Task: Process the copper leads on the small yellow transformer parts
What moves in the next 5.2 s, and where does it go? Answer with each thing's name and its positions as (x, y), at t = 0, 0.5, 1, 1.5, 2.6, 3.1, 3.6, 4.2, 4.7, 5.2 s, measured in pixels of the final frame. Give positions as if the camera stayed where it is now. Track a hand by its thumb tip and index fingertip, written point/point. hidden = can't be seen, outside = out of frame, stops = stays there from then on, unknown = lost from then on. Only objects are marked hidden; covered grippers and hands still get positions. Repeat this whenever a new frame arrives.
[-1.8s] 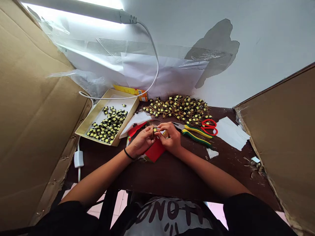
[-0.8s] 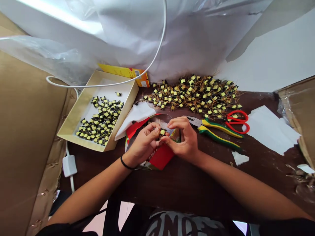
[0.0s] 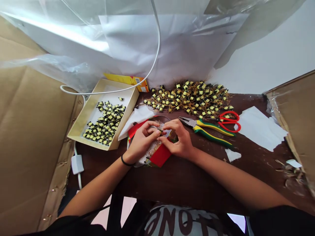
left hand: (161, 132)/(158, 126) (161, 133)/(159, 119) (159, 131)/(156, 117) (161, 133)/(160, 120) (159, 129)/(159, 122) (158, 127)/(158, 122) (159, 128)/(158, 123) (161, 130)/(160, 125) (161, 129)/(158, 126) (162, 132)/(156, 132)
right hand: (163, 136)/(164, 130) (167, 127)/(165, 129) (163, 128)/(165, 130) (166, 125)/(164, 125) (164, 126)/(163, 128) (163, 125)/(163, 129) (162, 126)/(163, 130) (162, 129)/(164, 131) stops

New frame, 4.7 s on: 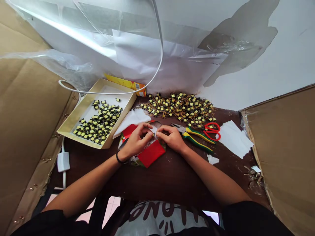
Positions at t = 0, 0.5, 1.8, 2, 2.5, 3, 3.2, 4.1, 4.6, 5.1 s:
right hand: (156, 133)/(157, 137) (157, 133)/(157, 137) (157, 133)/(158, 137) (157, 132)/(159, 135) (157, 133)/(158, 137) (157, 133)/(157, 138) (157, 132)/(157, 136) (156, 133)/(158, 137) (156, 134)/(157, 138) (157, 128)/(159, 130)

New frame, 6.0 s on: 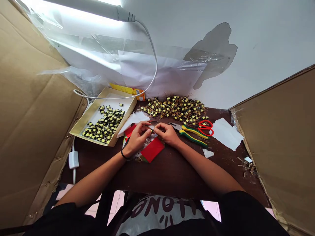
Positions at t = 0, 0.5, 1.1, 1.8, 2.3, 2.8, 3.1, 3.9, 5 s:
right hand: (153, 130)/(155, 132) (152, 130)/(154, 132) (153, 132)/(154, 134) (153, 132)/(155, 134) (155, 131)/(156, 134) (154, 132)/(155, 135) (155, 133)/(153, 135) (157, 130)/(157, 128) (154, 134)/(153, 125)

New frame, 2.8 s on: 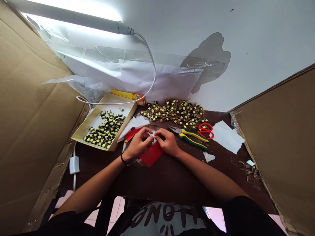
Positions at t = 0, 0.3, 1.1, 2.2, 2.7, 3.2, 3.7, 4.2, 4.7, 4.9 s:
right hand: (154, 136)/(155, 139) (155, 137)/(153, 139) (157, 134)/(158, 132) (154, 138)/(153, 129) (154, 138)/(153, 129) (153, 138)/(152, 129) (152, 139)/(151, 129) (158, 133)/(155, 135) stops

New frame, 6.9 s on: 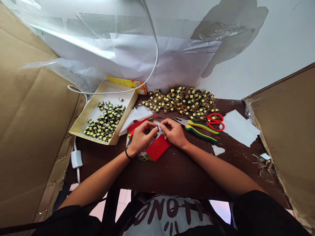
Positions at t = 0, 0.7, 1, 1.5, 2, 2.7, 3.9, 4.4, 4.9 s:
small yellow transformer with copper leads: (158, 128) (157, 128) (157, 129) (157, 128) (157, 128) (157, 130) (157, 128) (159, 129) (156, 135)

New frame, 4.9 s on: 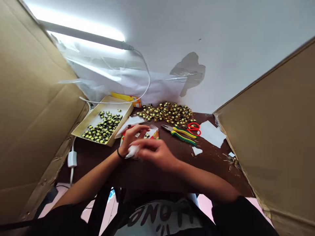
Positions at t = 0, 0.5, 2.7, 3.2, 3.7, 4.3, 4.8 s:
small white earbud: (132, 151) (150, 134) (147, 145) (148, 146) (147, 147) (155, 136) (165, 129)
white rounded earbud case: hidden hidden hidden hidden hidden (137, 127) (154, 129)
left hand: (148, 131)/(149, 130) (150, 134)/(147, 138) unknown
right hand: (140, 146)/(136, 140) (151, 137)/(150, 133) (147, 146)/(144, 142) (148, 144)/(148, 144) (148, 142)/(145, 146) (154, 133)/(152, 138) (155, 132)/(155, 127)

